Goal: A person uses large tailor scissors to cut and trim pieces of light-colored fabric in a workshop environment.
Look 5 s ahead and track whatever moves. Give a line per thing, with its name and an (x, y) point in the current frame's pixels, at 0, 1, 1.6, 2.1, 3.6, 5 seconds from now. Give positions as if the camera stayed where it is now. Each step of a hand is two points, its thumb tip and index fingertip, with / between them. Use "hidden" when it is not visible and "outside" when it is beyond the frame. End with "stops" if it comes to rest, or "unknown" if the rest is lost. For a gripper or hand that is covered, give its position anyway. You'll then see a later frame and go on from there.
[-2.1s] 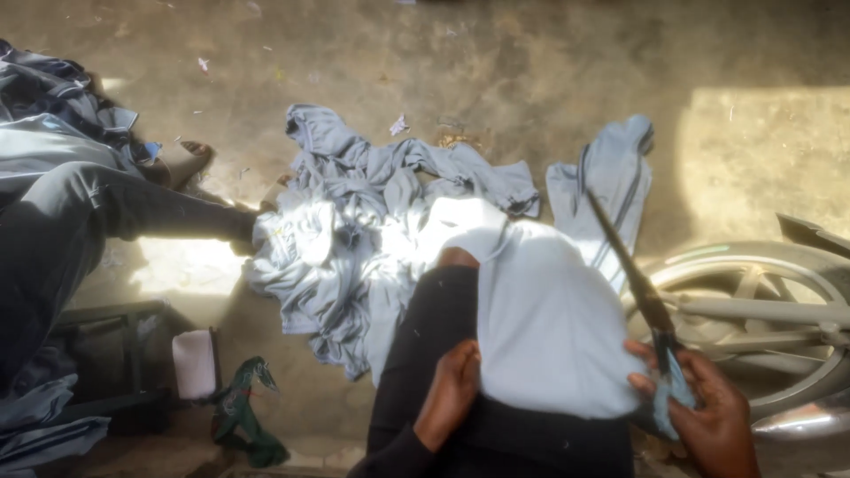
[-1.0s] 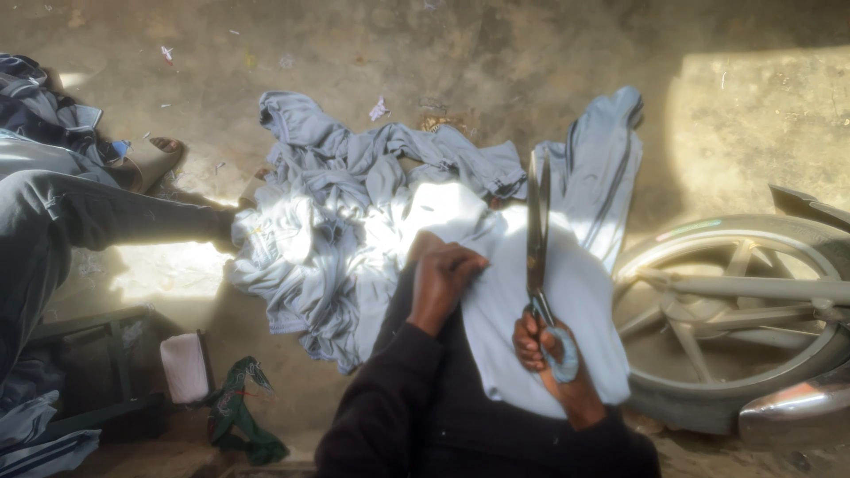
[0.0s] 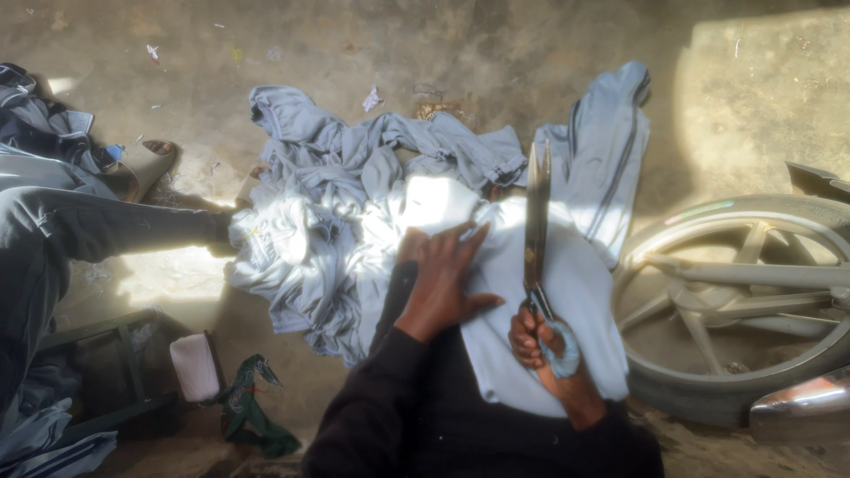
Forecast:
large tailor scissors with blue-wrapped handle: (534, 263) (635, 311) (721, 250) (818, 182) (489, 284) (562, 473)
light grey track trousers: (525, 285) (514, 315) (477, 254) (509, 266) (482, 306) (485, 315)
left hand: (501, 304)/(487, 225) (473, 398)/(481, 315) (446, 319)/(449, 232) (434, 298)/(450, 243) (460, 425)/(458, 410) (418, 444)/(416, 456)
right hand: (542, 329)/(532, 329) (583, 384)/(617, 368) (611, 367)/(641, 347) (660, 284)/(693, 272) (516, 357)/(493, 348) outside

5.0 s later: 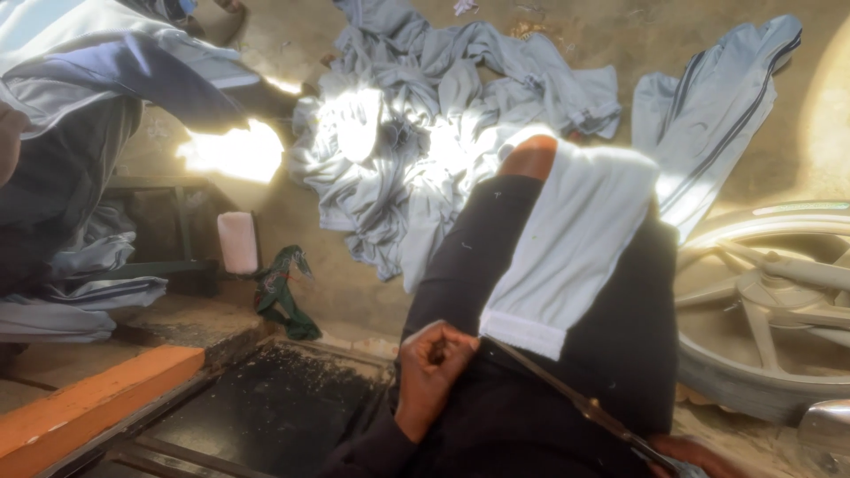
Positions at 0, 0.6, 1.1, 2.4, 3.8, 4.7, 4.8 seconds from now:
large tailor scissors with blue-wrapped handle: (591, 409) (556, 386) (607, 352) (634, 208) (595, 364) (605, 291) (641, 270)
light grey track trousers: (578, 232) (577, 235) (581, 231) (576, 212) (611, 198) (606, 203) (604, 205)
left hand: (475, 340)/(470, 350) (482, 345)/(480, 353) (431, 308)/(411, 260) (484, 242)/(494, 227) (531, 229)/(533, 235) (516, 237)/(519, 229) (538, 255)/(527, 226)
right hand: (657, 476)/(654, 439) (627, 456)/(601, 434) (633, 452)/(657, 431) (596, 282)/(599, 254) (704, 455)/(634, 452) (617, 376)/(611, 375) (613, 342)/(630, 347)

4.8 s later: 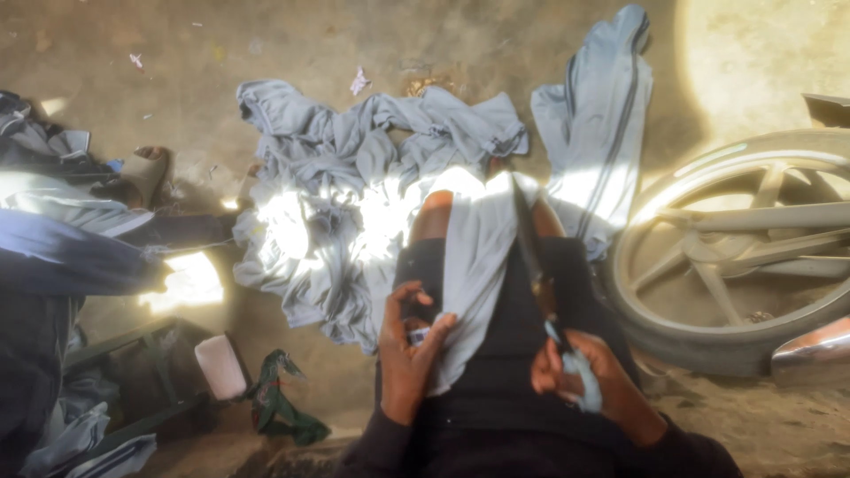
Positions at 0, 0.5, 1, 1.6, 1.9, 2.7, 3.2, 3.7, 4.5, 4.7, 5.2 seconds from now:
large tailor scissors with blue-wrapped handle: (543, 292) (539, 154) (516, 165) (535, 213) (513, 282) (533, 287) (527, 285) (504, 331) (482, 272) (493, 241) (471, 219)
light grey track trousers: (478, 252) (484, 269) (433, 294) (458, 224) (432, 270) (450, 217) (446, 229) (437, 219) (437, 233) (441, 228) (409, 241)
right hand: (540, 371)/(560, 368) (509, 192)/(512, 196) (490, 235)/(499, 225) (523, 293)/(525, 253) (561, 354)/(535, 348) (571, 346)/(542, 354) (568, 347)/(539, 353) (569, 368)/(544, 400) (519, 313)/(512, 337) (535, 291)/(522, 315) (504, 263)/(497, 288)

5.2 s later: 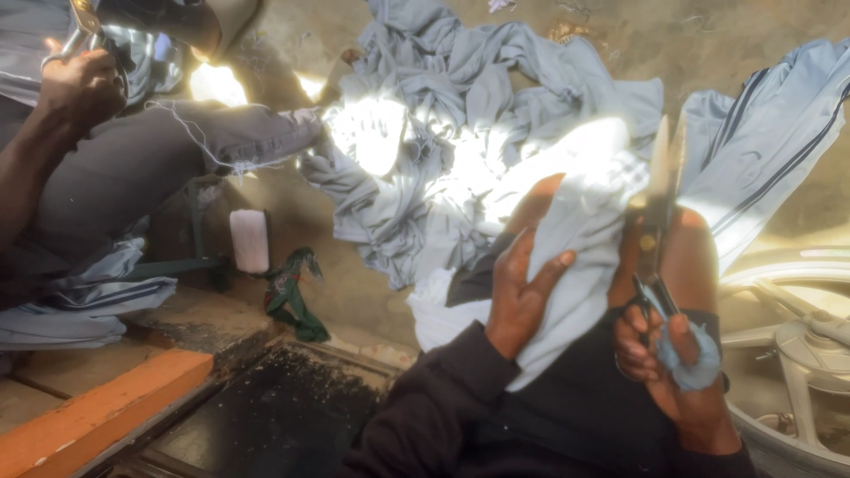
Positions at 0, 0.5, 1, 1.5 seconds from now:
large tailor scissors with blue-wrapped handle: (649, 246) (638, 165) (450, 197) (379, 233)
light grey track trousers: (578, 246) (529, 282) (450, 311) (437, 280)
left hand: (570, 254)/(564, 226) (482, 373)/(501, 324) (397, 440)/(419, 424) (393, 304)/(400, 297)
right hand: (676, 317)/(639, 332) (624, 230)/(623, 232) (467, 260)/(458, 256) (390, 287)/(393, 278)

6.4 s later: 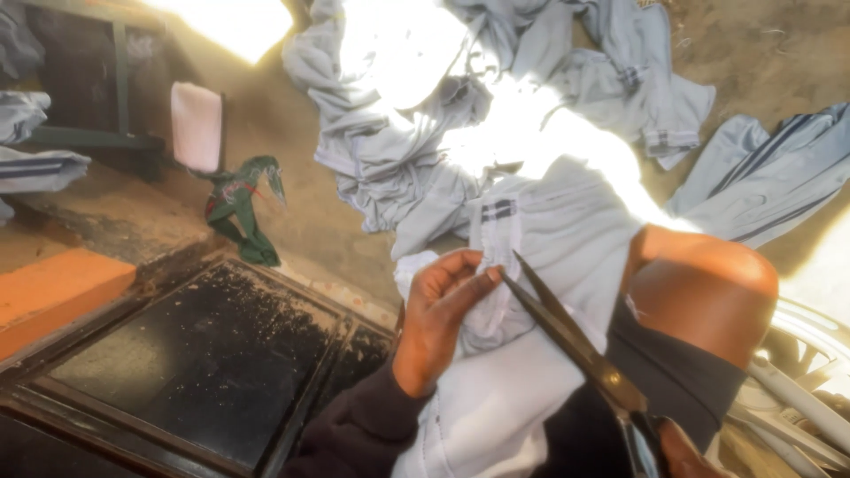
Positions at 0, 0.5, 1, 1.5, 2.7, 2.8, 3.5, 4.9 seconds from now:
large tailor scissors with blue-wrapped handle: hidden (602, 388) (598, 384) (577, 373) (829, 452) (838, 476) (723, 413) (755, 418)
light grey track trousers: (545, 292) (587, 325) (589, 317) (590, 323) (697, 398) (668, 380) (644, 351) (681, 379)
left hand: (500, 265)/(504, 261) (549, 320)/(558, 326) (555, 328)/(551, 329) (559, 335)/(553, 336) (726, 415)/(704, 399) (670, 448)/(624, 440) (744, 472)/(743, 455) (805, 380)/(783, 383)

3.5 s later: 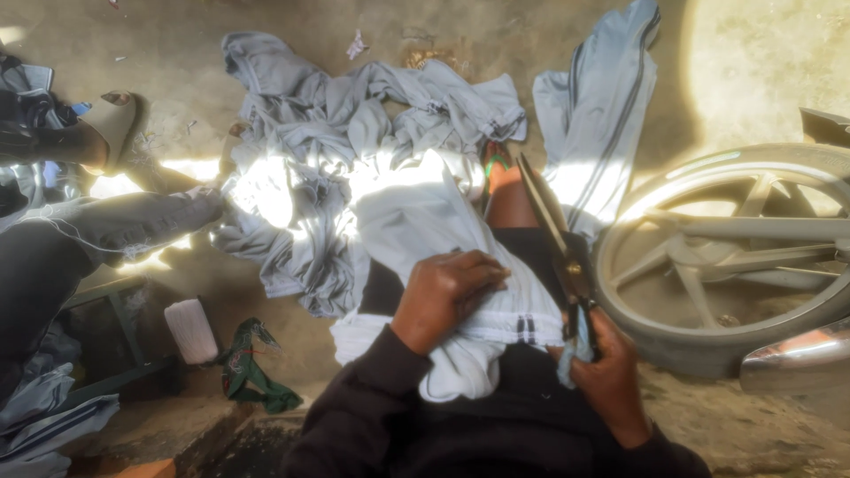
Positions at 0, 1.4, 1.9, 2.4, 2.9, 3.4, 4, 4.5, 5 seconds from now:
large tailor scissors with blue-wrapped handle: (572, 268) (596, 256) (592, 264) (586, 267) (659, 219) (735, 174) (608, 216) (580, 206) (577, 217)
light grey track trousers: (445, 259) (471, 260) (479, 265) (454, 261) (467, 253) (460, 214) (475, 220) (475, 244) (474, 245)
left hand: (506, 285)/(508, 276) (452, 204)/(457, 215) (505, 222)/(503, 224) (318, 238)/(324, 236) (418, 357)/(433, 302) (289, 300)/(322, 281) (488, 303)/(494, 253) (509, 355)/(487, 324) (512, 349)/(512, 323)
right hand: (549, 348)/(566, 314) (576, 333)/(590, 298) (572, 339)/(590, 309) (569, 339)/(588, 323) (613, 274)/(629, 270) (648, 277)/(676, 270) (559, 304)/(594, 300) (553, 279)/(564, 281) (553, 286)/(554, 281)

